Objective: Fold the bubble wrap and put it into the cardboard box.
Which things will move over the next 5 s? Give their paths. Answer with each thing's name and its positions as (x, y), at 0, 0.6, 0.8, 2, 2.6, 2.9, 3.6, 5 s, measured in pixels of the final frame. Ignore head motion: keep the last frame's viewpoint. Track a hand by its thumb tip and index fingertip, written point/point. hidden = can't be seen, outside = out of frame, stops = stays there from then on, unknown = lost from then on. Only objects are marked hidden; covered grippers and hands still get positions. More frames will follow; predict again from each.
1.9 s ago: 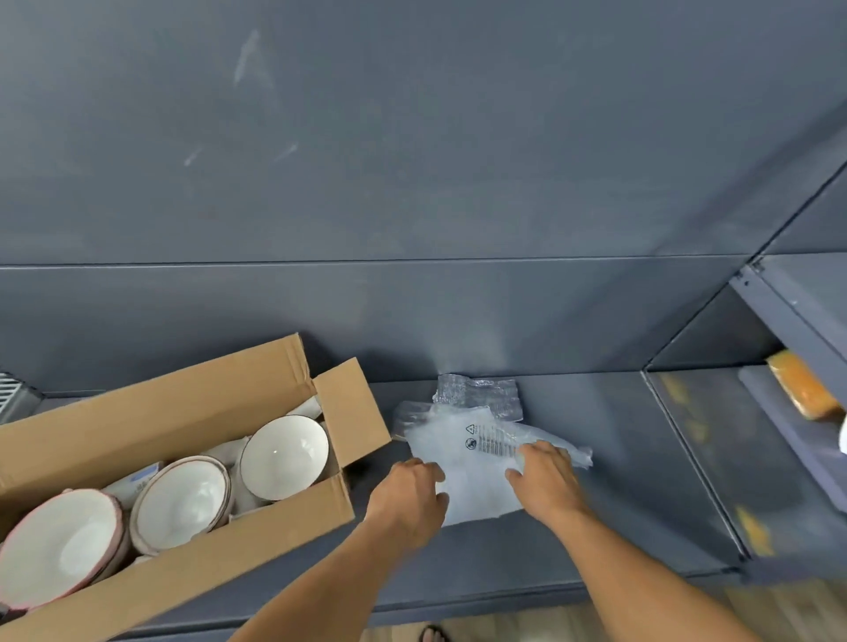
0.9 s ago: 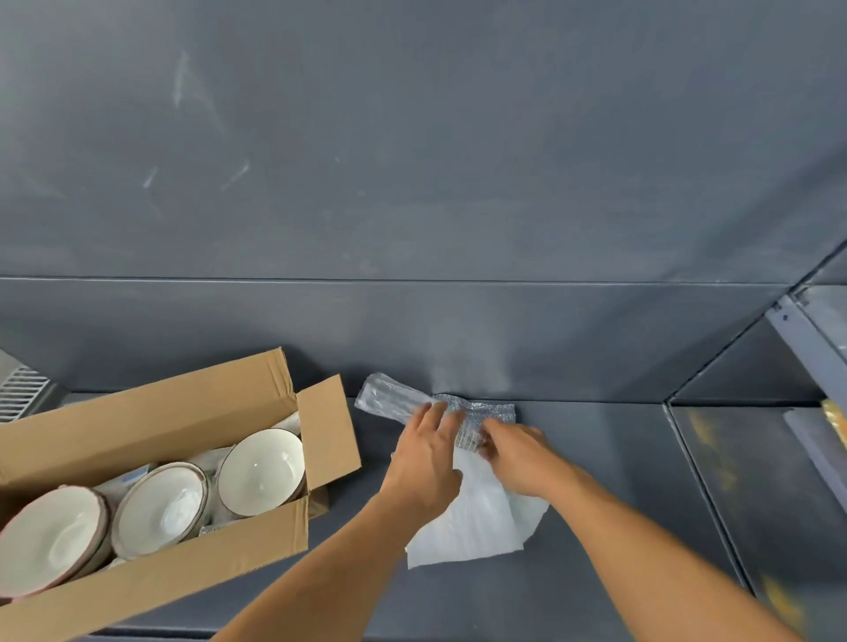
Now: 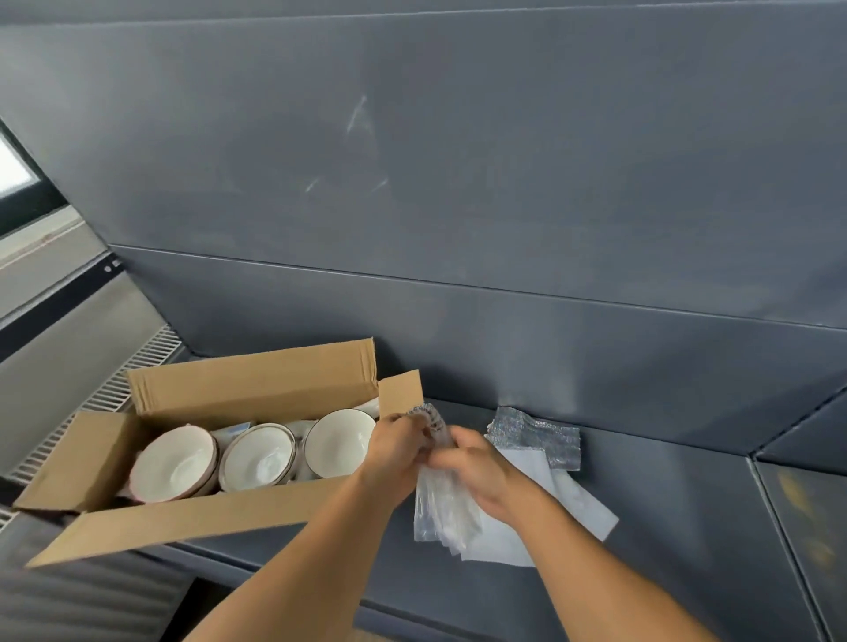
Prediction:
clear printed plastic bag: (441, 492) (375, 473) (343, 450) (244, 431) (225, 424) (214, 422) (229, 421) hidden
left hand: (422, 429)/(430, 426) (320, 436)/(332, 408) (301, 436)/(310, 425) (230, 410)/(240, 416) (215, 419)/(222, 414) (201, 427)/(209, 423) (198, 465)/(215, 431) (203, 459)/(212, 438)
right hand: (420, 465)/(414, 449) (339, 450)/(333, 444) (317, 408)/(323, 412) (228, 365)/(245, 385) (211, 418)/(218, 414) (216, 408)/(223, 414) (247, 410)/(246, 406) (214, 452)/(218, 438)

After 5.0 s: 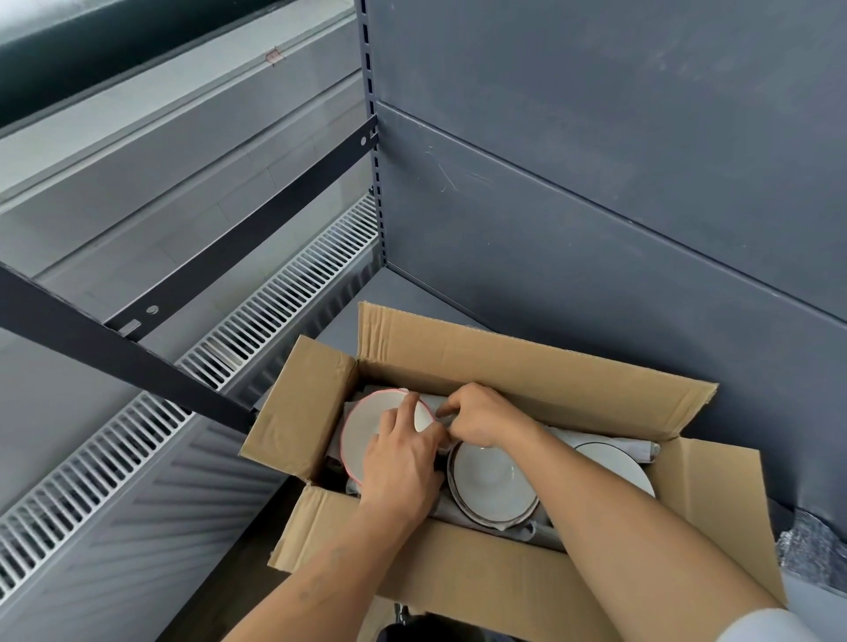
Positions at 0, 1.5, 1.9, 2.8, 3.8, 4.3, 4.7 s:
small silver foil bubble wrap: (817, 552) (817, 552) (817, 552) (817, 552) (817, 552) (817, 552) outside
left hand: (437, 456)/(447, 428) (441, 474)/(452, 435) (553, 518)/(550, 501) outside outside outside outside
right hand: (442, 442)/(435, 414) (506, 425)/(492, 418) (615, 495)/(606, 492) outside outside outside outside

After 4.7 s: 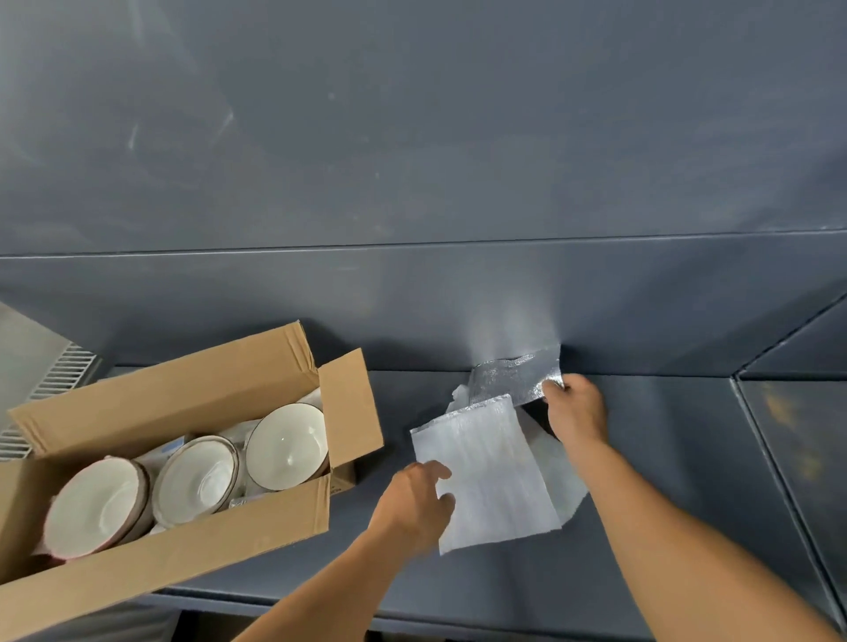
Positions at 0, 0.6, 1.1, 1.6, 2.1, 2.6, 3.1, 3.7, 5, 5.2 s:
small silver foil bubble wrap: (516, 376) (500, 419) (441, 458) (432, 491) (384, 482) (308, 480) (235, 479) (163, 482) (161, 437) (153, 441)
left hand: (445, 484)/(447, 462) (464, 416)/(444, 403) (415, 472)/(415, 468) (387, 483)/(402, 475) (349, 498)/(353, 490) (270, 497)/(282, 481) (205, 506)/(198, 501) (124, 502)/(131, 499) (121, 511)/(140, 469) (128, 500)/(134, 472)
right hand: (548, 387)/(547, 397) (533, 382)/(527, 376) (461, 456)/(455, 450) (440, 456)/(429, 464) (399, 479)/(383, 468) (317, 467)/(306, 451) (236, 466)/(234, 453) (155, 471)/(152, 462) (145, 425)/(146, 414) (137, 431)/(140, 419)

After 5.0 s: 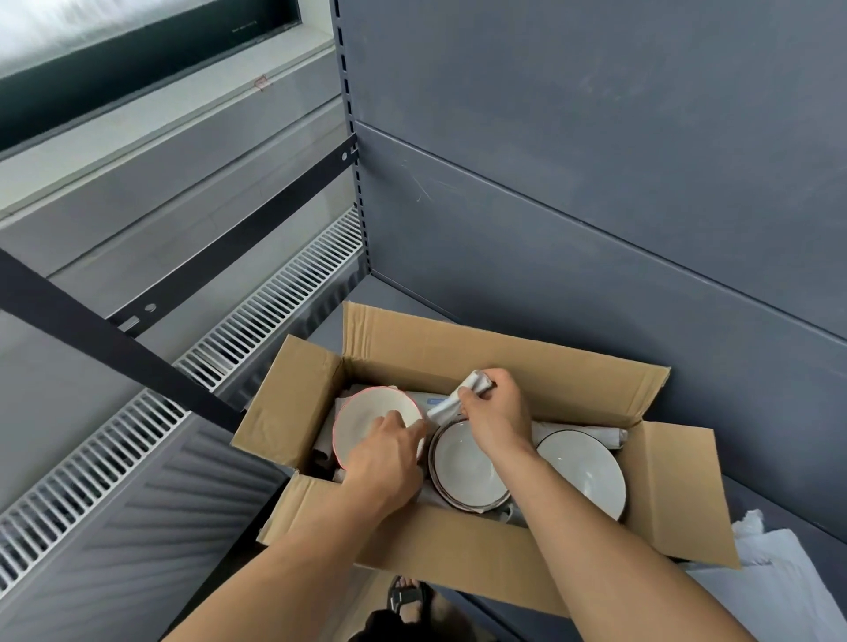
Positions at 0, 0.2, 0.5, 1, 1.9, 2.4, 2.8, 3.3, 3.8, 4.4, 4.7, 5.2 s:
small silver foil bubble wrap: (457, 398) (447, 398) (442, 395) (432, 404) (427, 419) (427, 417) hidden hidden hidden hidden hidden hidden
white foam wrap sheet with foil backing: (754, 598) (754, 598) (754, 598) (754, 598) (754, 598) (754, 598) (754, 598) (754, 598) (754, 598) (754, 598) (754, 598) (709, 636)
left hand: (414, 458)/(431, 421) (420, 450)/(424, 420) (423, 449)/(424, 420) (420, 450)/(422, 417) (426, 442)/(418, 410) (416, 448)/(418, 410) (416, 450)/(418, 417) (414, 459)/(426, 409) (485, 465)/(478, 441) (734, 593)/(726, 603) (757, 638)/(742, 619) (678, 635)/(662, 627)
right hand: (462, 386)/(470, 377) (453, 388)/(461, 377) (442, 384)/(446, 379) (429, 403)/(433, 391) (428, 430)/(427, 407) (429, 411)/(428, 406) (437, 424)/(438, 427) (441, 421)/(428, 413) (539, 429)/(529, 427) (813, 585)/(795, 596) outside outside

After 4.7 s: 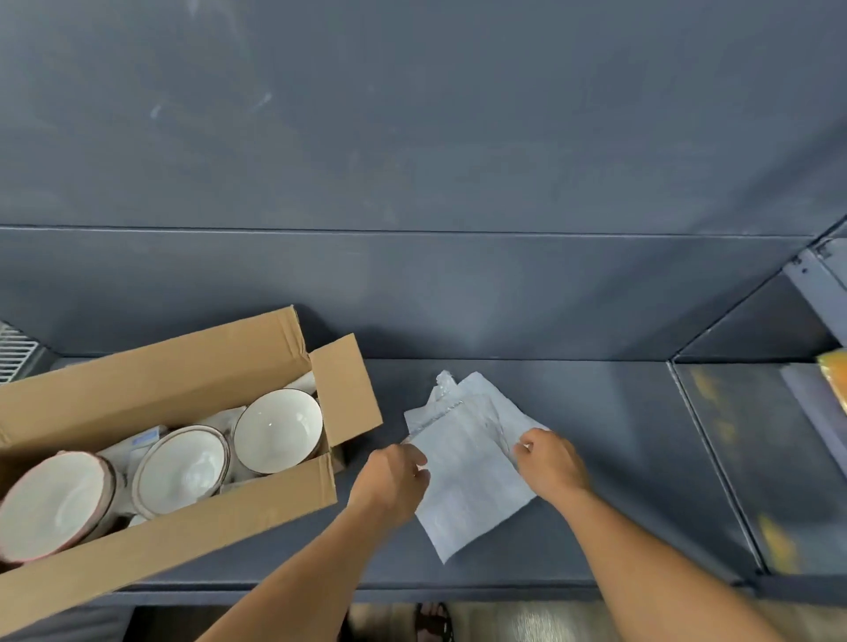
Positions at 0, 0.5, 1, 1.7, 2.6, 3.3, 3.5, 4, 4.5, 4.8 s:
white foam wrap sheet with foil backing: (467, 479) (449, 483) (459, 474) (472, 450) (406, 428) (348, 470) (319, 473) (260, 457) (227, 453) (223, 447)
left hand: (419, 462)/(422, 456) (399, 497)/(396, 499) (414, 474)/(404, 465) (433, 430)/(436, 435) (342, 454)/(357, 447) (329, 465)/(331, 454) (301, 480)/(305, 483) (234, 471)/(230, 467) (183, 470)/(196, 430) (180, 462)/(199, 434)
right hand: (531, 446)/(538, 459) (486, 455)/(500, 453) (501, 458)/(512, 455) (521, 431)/(518, 427) (435, 404)/(437, 405) (360, 423)/(335, 405) (320, 429)/(299, 401) (242, 436)/(233, 423) (176, 486)/(162, 449) (189, 464)/(172, 448)

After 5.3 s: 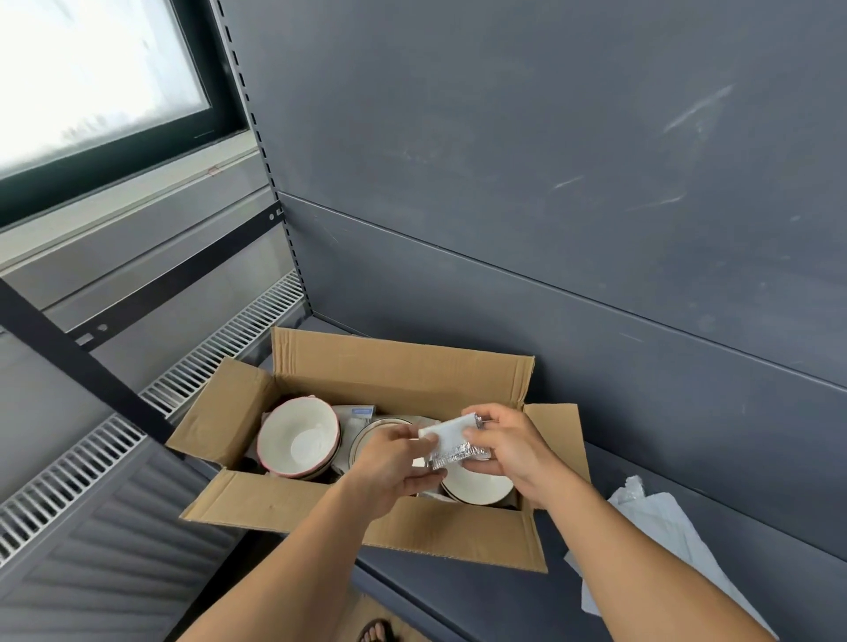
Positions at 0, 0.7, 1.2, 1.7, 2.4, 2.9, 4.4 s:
white foam wrap sheet with foil backing: (454, 441) (439, 430) (463, 406) (440, 408) (437, 423) (434, 432) hidden
left hand: (439, 440)/(437, 443) (421, 435)/(418, 434) (427, 465)/(428, 433) (428, 454)/(428, 436) (427, 451)/(429, 434) (427, 462)/(429, 440) (427, 459)/(428, 441)
right hand: (463, 434)/(459, 418) (446, 425)/(444, 413) (475, 402)/(468, 395) (454, 399)/(449, 390) (422, 422)/(430, 409) (432, 445)/(425, 419) (435, 446)/(440, 449)

